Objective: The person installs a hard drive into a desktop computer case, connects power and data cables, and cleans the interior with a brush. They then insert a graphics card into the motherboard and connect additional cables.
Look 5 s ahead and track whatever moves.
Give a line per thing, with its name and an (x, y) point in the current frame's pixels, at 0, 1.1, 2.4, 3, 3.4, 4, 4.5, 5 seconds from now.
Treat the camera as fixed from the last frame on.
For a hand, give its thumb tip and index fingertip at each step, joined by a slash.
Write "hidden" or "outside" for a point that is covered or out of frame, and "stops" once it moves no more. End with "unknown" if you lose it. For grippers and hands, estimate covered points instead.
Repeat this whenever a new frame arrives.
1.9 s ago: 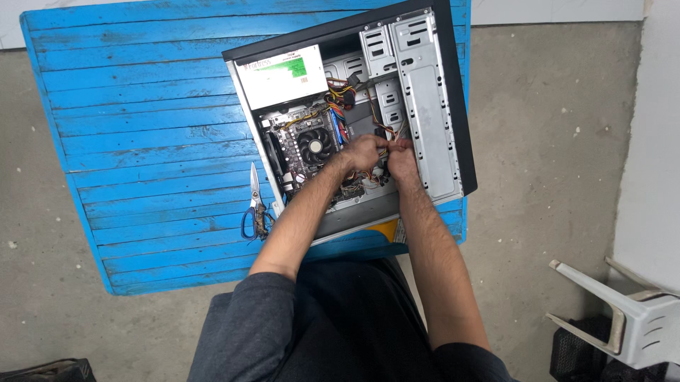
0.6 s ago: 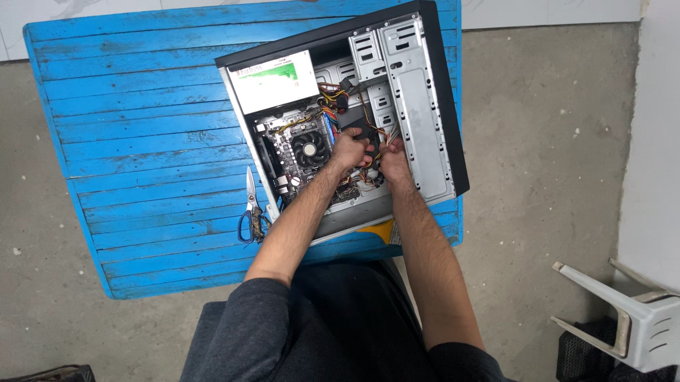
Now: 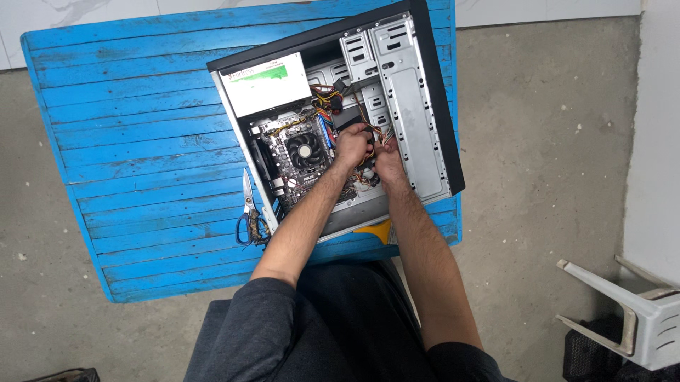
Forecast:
left hand: (368, 135)/(368, 127) (385, 140)/(389, 143) (377, 143)/(380, 134) (380, 133)/(379, 142) (379, 136)/(380, 139) (378, 136)/(380, 132) (385, 154)/(385, 143) (386, 148)/(382, 144)
right hand: (377, 143)/(377, 140) (390, 141)/(385, 140) (387, 138)/(386, 139) (383, 138)/(383, 133) (387, 137)/(383, 135) (389, 139)/(384, 136) (397, 145)/(384, 141) (392, 147)/(389, 142)

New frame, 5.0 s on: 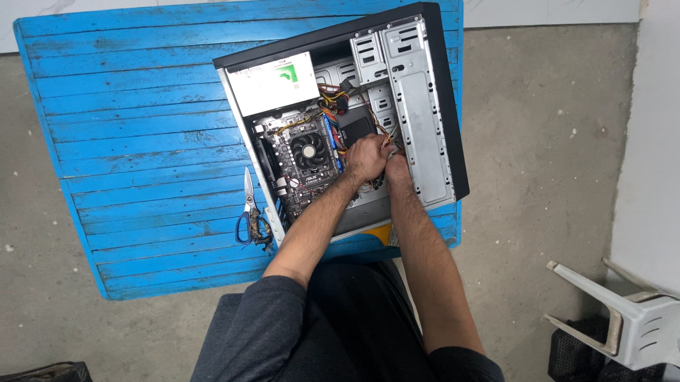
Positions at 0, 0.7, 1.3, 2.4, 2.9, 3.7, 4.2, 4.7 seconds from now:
left hand: (391, 147)/(387, 143) (390, 147)/(387, 141) (390, 144)/(388, 141) (384, 148)/(390, 140) (381, 137)/(385, 147) (382, 140)/(382, 137) (369, 160)/(383, 141) (375, 149)/(374, 135)

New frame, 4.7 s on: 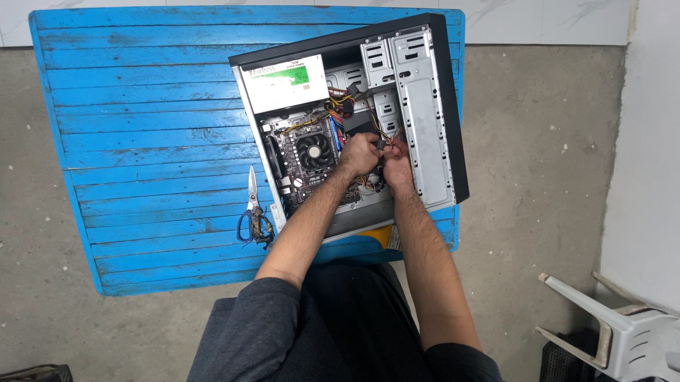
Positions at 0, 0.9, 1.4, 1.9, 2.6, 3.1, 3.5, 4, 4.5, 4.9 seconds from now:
left hand: (377, 151)/(376, 138) (379, 150)/(377, 144) (369, 158)/(383, 136) (383, 150)/(381, 138) (385, 149)/(385, 142) (391, 150)/(389, 146) (384, 150)/(387, 146) (374, 156)/(381, 148) (397, 145)/(388, 149) (382, 140)/(386, 141)
right hand: (387, 149)/(391, 140) (385, 147)/(391, 143) (390, 146)/(380, 140) (396, 140)/(387, 139) (387, 141)/(391, 138) (402, 146)/(393, 151) (399, 147)/(399, 145) (399, 150)/(402, 146) (393, 147)/(394, 145) (395, 144)/(397, 143)

